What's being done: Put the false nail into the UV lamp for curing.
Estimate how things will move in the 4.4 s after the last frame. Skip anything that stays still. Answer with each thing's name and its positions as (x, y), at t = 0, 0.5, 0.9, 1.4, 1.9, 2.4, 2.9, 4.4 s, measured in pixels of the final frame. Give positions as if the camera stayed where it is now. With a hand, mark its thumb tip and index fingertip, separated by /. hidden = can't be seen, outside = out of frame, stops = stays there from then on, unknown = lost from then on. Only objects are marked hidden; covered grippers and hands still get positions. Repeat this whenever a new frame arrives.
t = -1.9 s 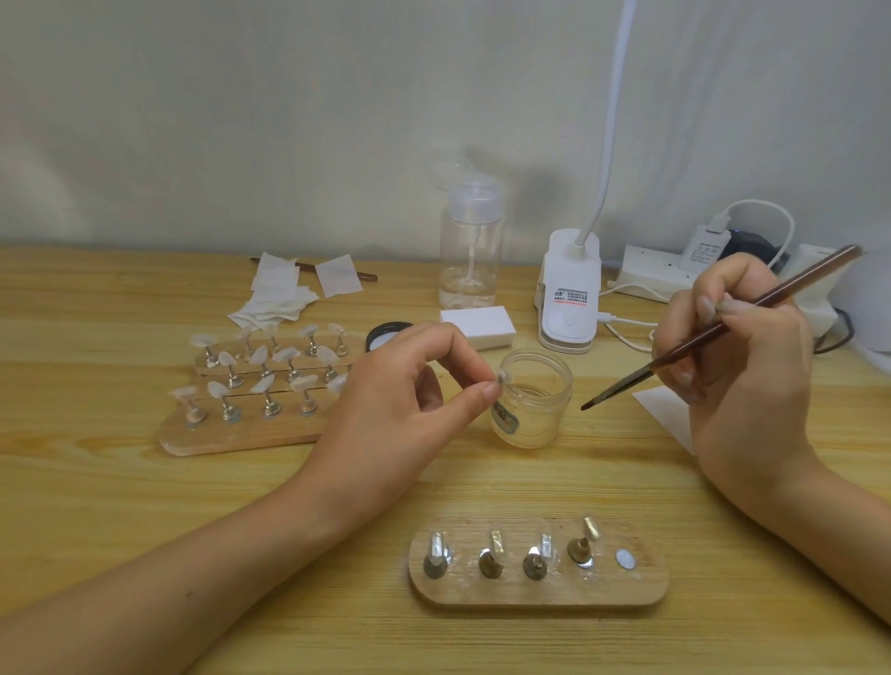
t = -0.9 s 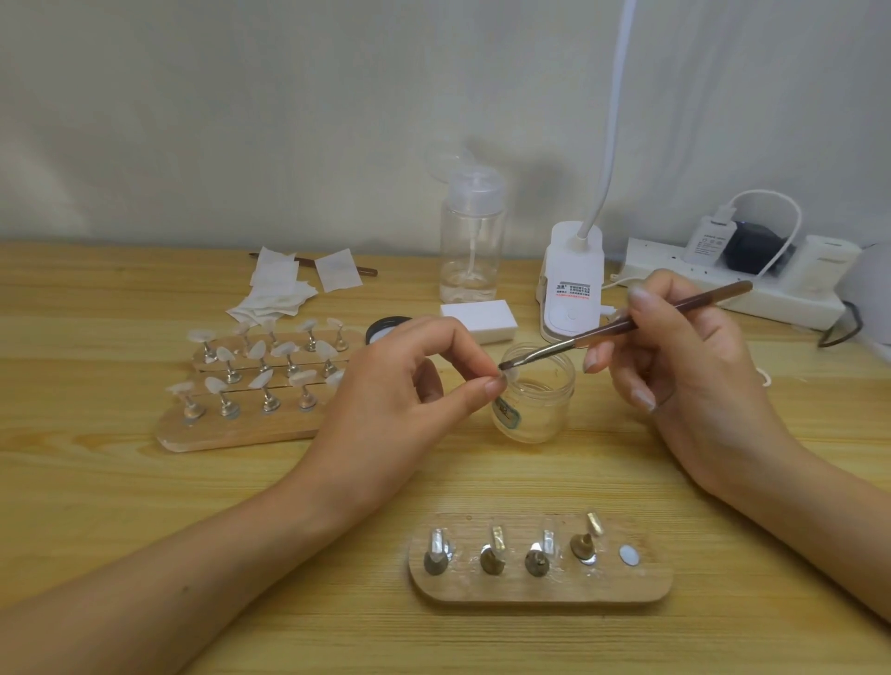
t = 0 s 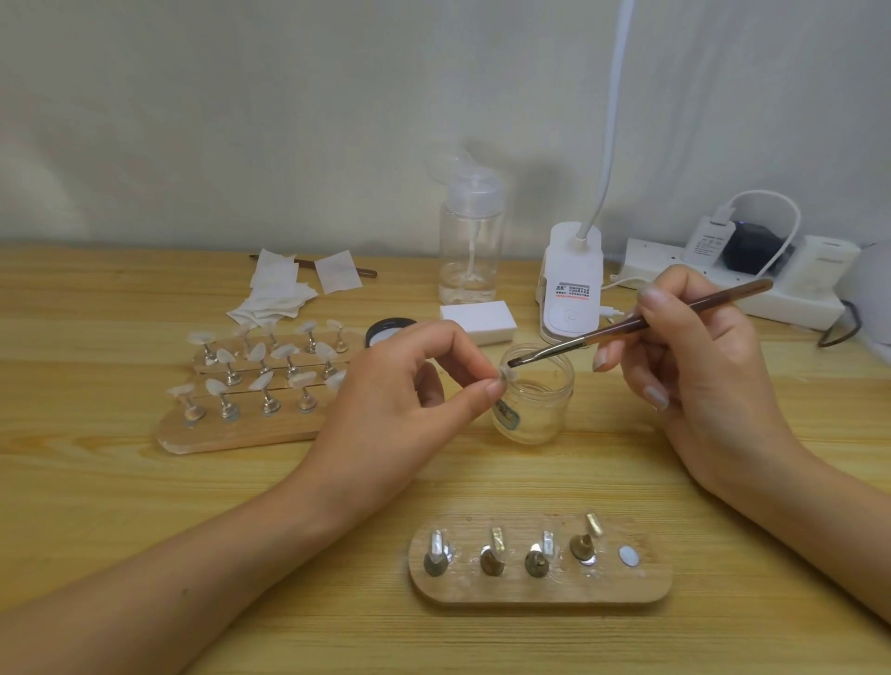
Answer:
brown-handled nail brush: (640, 323) (647, 329) (650, 330) (662, 286) (605, 298) (734, 481) (726, 500) (778, 442)
wooden holder with shiny false nails: (540, 562) (540, 562) (540, 562) (540, 562) (540, 562) (540, 562) (538, 567) (590, 500)
silvery false nail on metal stand: (504, 377) (505, 377) (504, 378) (494, 352) (512, 371) (640, 553) (641, 563) (688, 506)
pale gold false nail on metal stand: (493, 554) (493, 554) (493, 554) (493, 554) (493, 554) (493, 554) (493, 554) (549, 494)
left hand: (506, 388)/(494, 395) (504, 386)/(492, 392) (504, 386)/(492, 390) (503, 356)/(475, 343) (495, 368)/(467, 324) (409, 296)/(487, 338) (394, 291)/(471, 332) (561, 541)/(569, 387)
right hand: (641, 281)/(655, 322) (640, 289)/(657, 324) (642, 292)/(658, 326) (617, 275)/(573, 268) (495, 376)/(573, 351) (639, 556)/(712, 529) (632, 638)/(708, 541) (669, 556)/(740, 494)

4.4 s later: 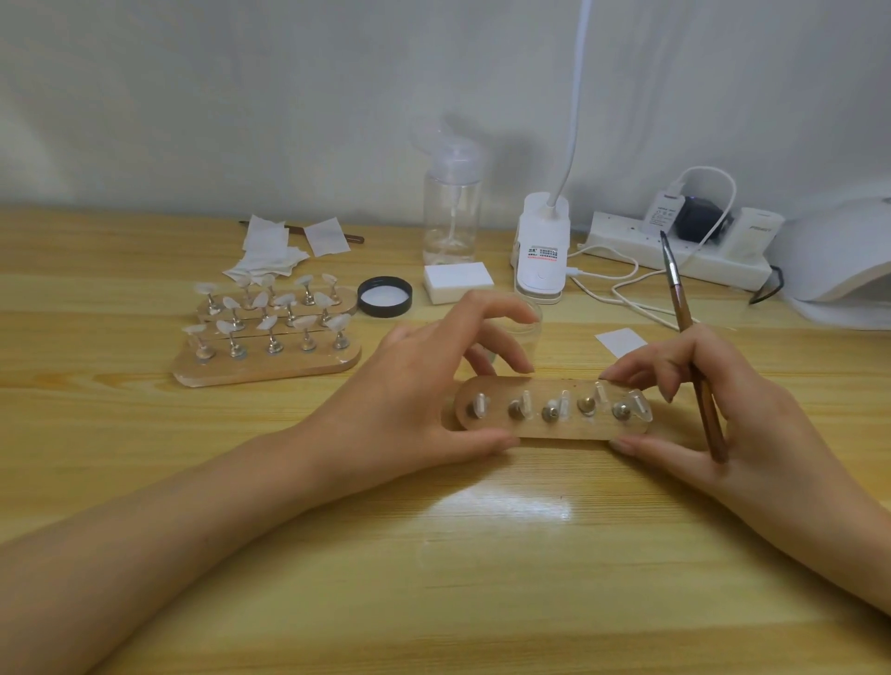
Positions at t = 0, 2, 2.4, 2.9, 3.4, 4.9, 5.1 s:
brown-handled nail brush: (692, 348) (695, 194) (608, 269) (593, 275) stops
wooden holder with shiny false nails: (553, 409) (528, 444) stops
silvery false nail on metal stand: (628, 408) (601, 428) stops
pale gold false nail on metal stand: (519, 406) (477, 277) (476, 305) (476, 309) stops
left hand: (529, 441)/(536, 317) (482, 276)/(453, 204) (479, 307)/(462, 225) (478, 307)/(464, 239) (476, 305)/(463, 239) (475, 305)/(473, 250) (476, 301)/(474, 252)
right hand: (611, 441)/(665, 392) (692, 181)/(647, 159) (617, 254)/(622, 267) (608, 248)/(610, 269) (601, 254)/(607, 278) (601, 246)/(604, 274) (606, 243)/(613, 271)

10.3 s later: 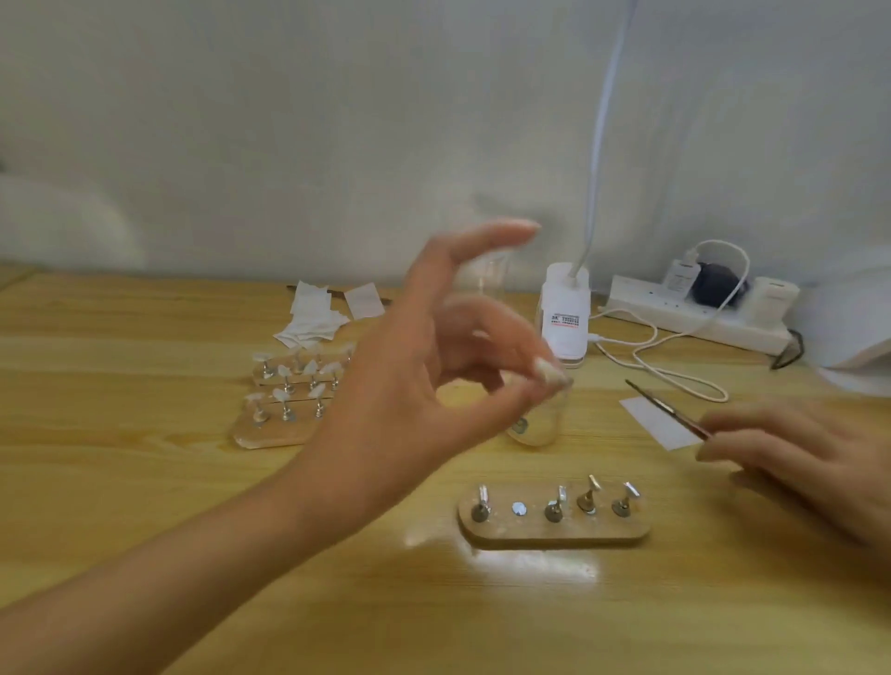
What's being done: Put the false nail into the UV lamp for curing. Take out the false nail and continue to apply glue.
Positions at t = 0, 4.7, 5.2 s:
wooden holder with translucent false nails: (303, 426) (319, 427) (553, 575)
translucent false nail on metal stand: (258, 409) (259, 419) (475, 537)

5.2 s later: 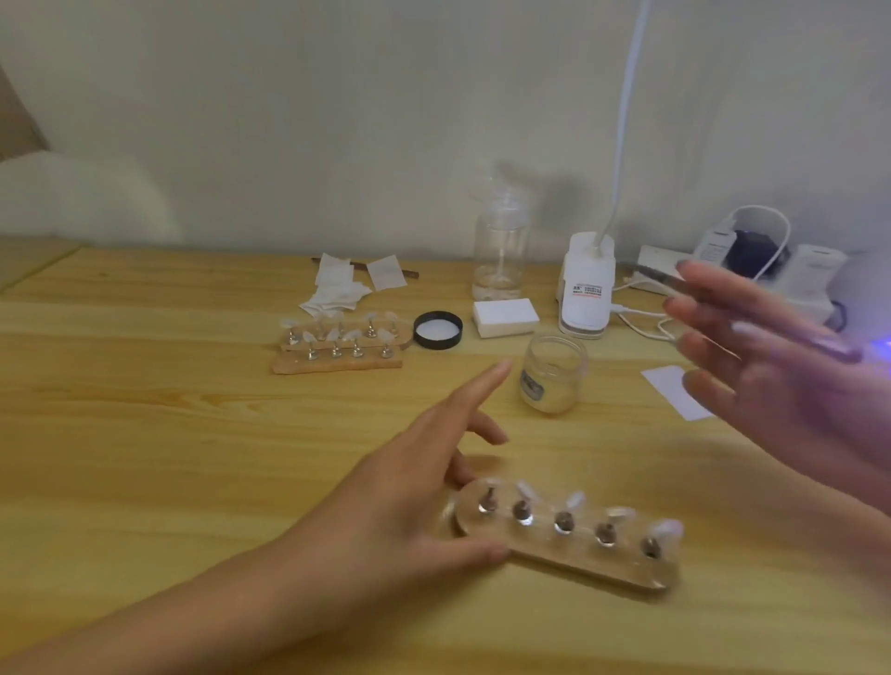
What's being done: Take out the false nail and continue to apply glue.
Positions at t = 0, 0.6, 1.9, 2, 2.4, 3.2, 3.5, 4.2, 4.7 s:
brown-handled nail brush: (738, 309) (676, 285) (631, 322) (628, 322) (638, 312) (626, 318) (627, 318) (637, 318) (635, 319)
translucent false nail on metal stand: (489, 497) (508, 488) (515, 327) (517, 329) (524, 337) (529, 348) stops
left hand: (518, 562)/(518, 363) (509, 504)/(536, 368) (521, 330)/(501, 258) (524, 333)/(501, 257) (524, 344)/(500, 263) (532, 348)/(516, 277) (531, 349)/(516, 277) (534, 348)/(523, 284) (529, 349)/(523, 283)
right hand: (684, 337)/(651, 283) (671, 272)/(644, 279) (597, 319)/(609, 335) (598, 318)/(609, 334) (641, 294)/(652, 307) (626, 293)/(644, 318) (632, 293)/(647, 316) stops

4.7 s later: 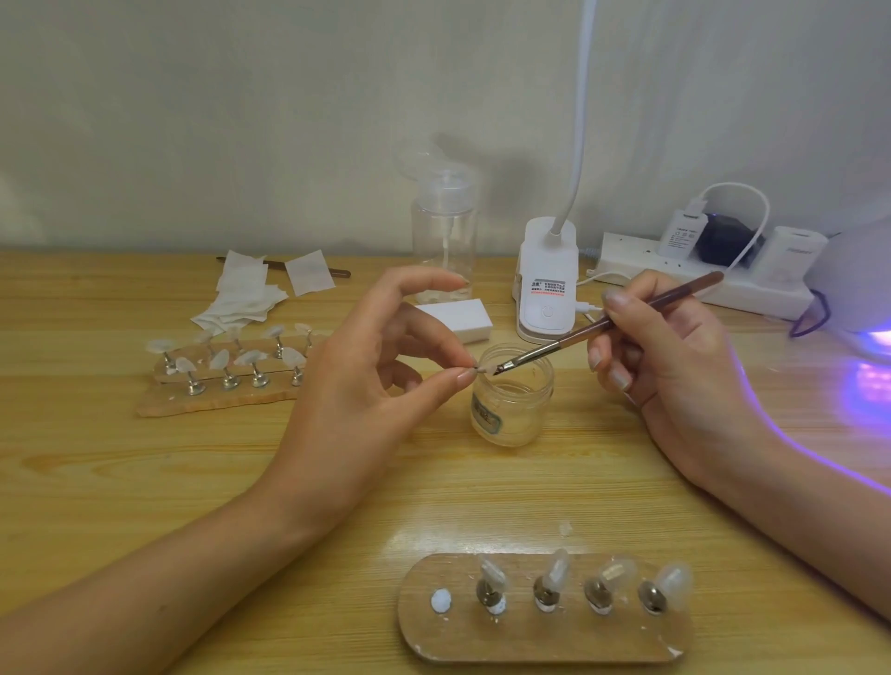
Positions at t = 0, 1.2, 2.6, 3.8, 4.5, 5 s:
right hand: (609, 284)/(623, 311) (575, 315)/(589, 345) (613, 281)/(622, 312) (622, 275)/(632, 310) stops

